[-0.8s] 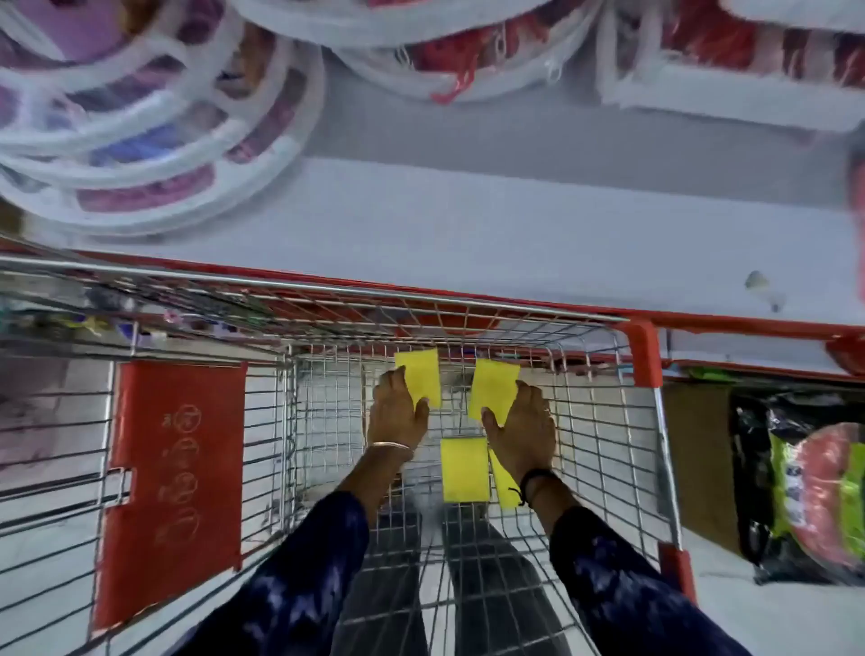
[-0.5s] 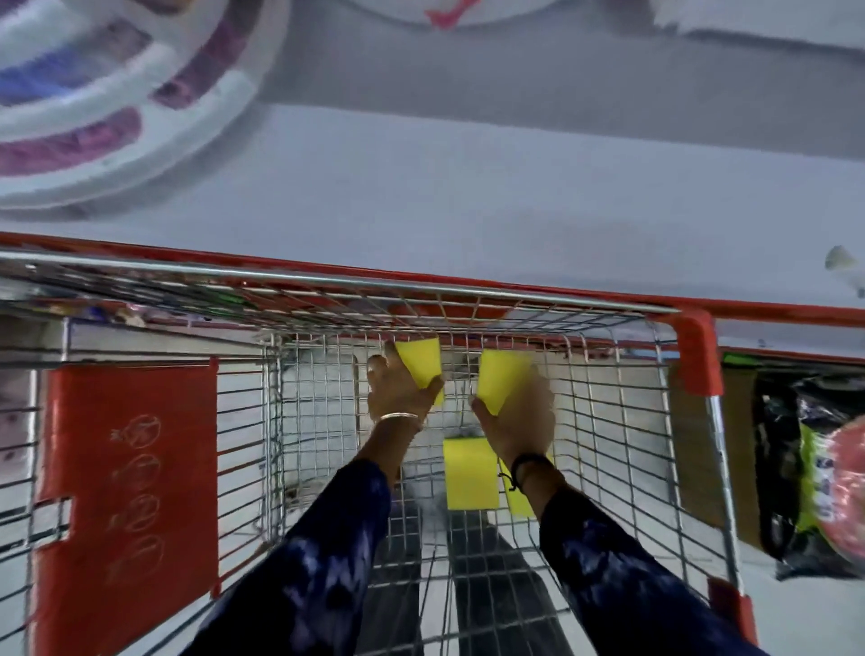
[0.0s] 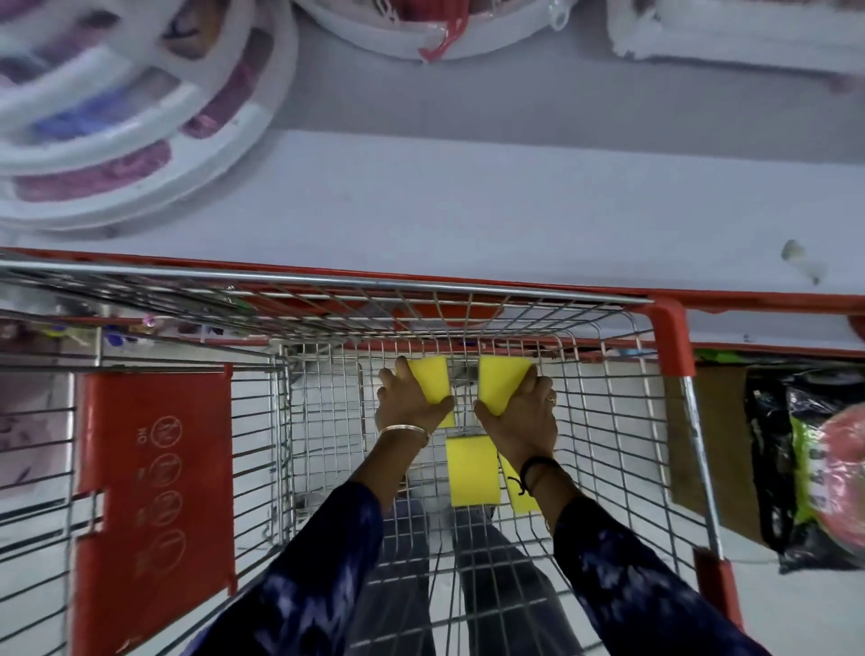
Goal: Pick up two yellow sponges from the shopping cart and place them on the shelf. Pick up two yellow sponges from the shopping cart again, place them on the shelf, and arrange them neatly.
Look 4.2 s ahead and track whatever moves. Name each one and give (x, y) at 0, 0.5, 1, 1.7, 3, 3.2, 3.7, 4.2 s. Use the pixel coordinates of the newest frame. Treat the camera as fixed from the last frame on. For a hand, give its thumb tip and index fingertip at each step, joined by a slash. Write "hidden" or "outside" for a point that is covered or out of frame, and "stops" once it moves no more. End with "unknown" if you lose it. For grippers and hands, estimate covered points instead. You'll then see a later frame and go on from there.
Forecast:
yellow sponge: (431, 387) (430, 381) (455, 187) hidden hidden hidden hidden hidden
yellow sponge: (501, 383) (527, 374) (799, 165) hidden hidden hidden hidden hidden
yellow sponge: (520, 487) (520, 487) (520, 487) (520, 487) (520, 487) (520, 487) (527, 477) (527, 460)
left hand: (454, 401)/(400, 363) (470, 410)/(381, 338) (597, 209)/outside unknown
right hand: (474, 402)/(538, 366) (490, 415)/(566, 352) (771, 235)/outside unknown

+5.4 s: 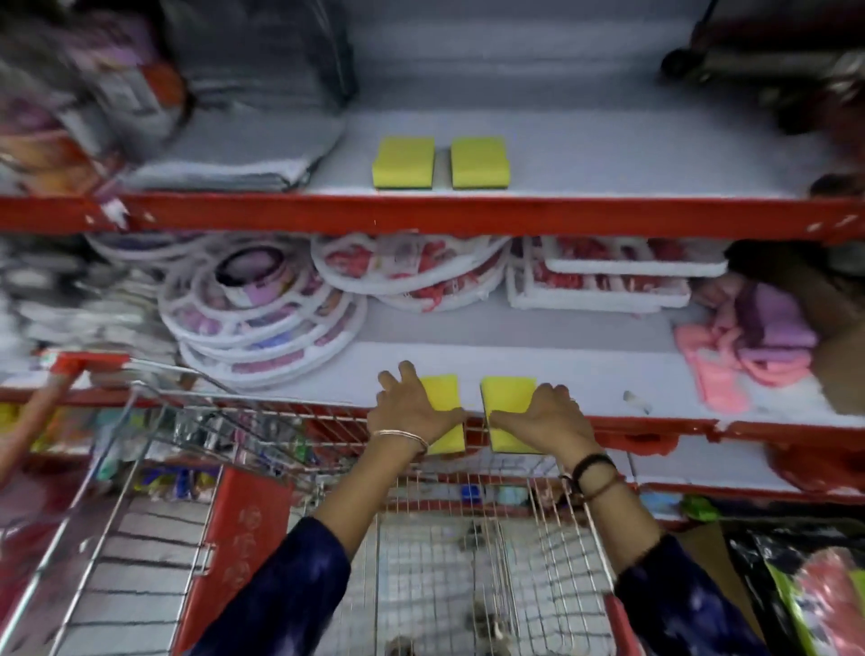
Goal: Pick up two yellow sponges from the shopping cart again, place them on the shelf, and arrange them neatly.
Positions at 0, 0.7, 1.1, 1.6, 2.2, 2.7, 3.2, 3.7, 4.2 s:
yellow sponge: (403, 162) (403, 162) (403, 162) (403, 162) (403, 162) (403, 162) (403, 162) (408, 168) (424, 183)
yellow sponge: (480, 162) (480, 162) (480, 162) (480, 162) (480, 162) (480, 162) (480, 162) (480, 162) (478, 180)
yellow sponge: (442, 413) (568, 115) (591, 121) (590, 141) (605, 146) (608, 143) (605, 134) (568, 120) (568, 120)
yellow sponge: (510, 411) (651, 142) (639, 142) (626, 164) (622, 175) stops
left hand: (469, 411)/(410, 366) (582, 137)/(502, 76) (599, 143)/(531, 94) (566, 178)/(544, 155) (559, 191)/(549, 173) (554, 188)/(551, 183) (550, 177)/(559, 179) (405, 138)/(423, 120) (412, 175)/(422, 162)
right hand: (488, 412)/(532, 399) (606, 143)/(647, 153) (605, 139)/(644, 132) (620, 152)/(636, 132) (614, 179)/(635, 158) (616, 178)/(634, 160) (616, 183)/(631, 163) (500, 138)/(500, 115) (487, 177)/(488, 158)

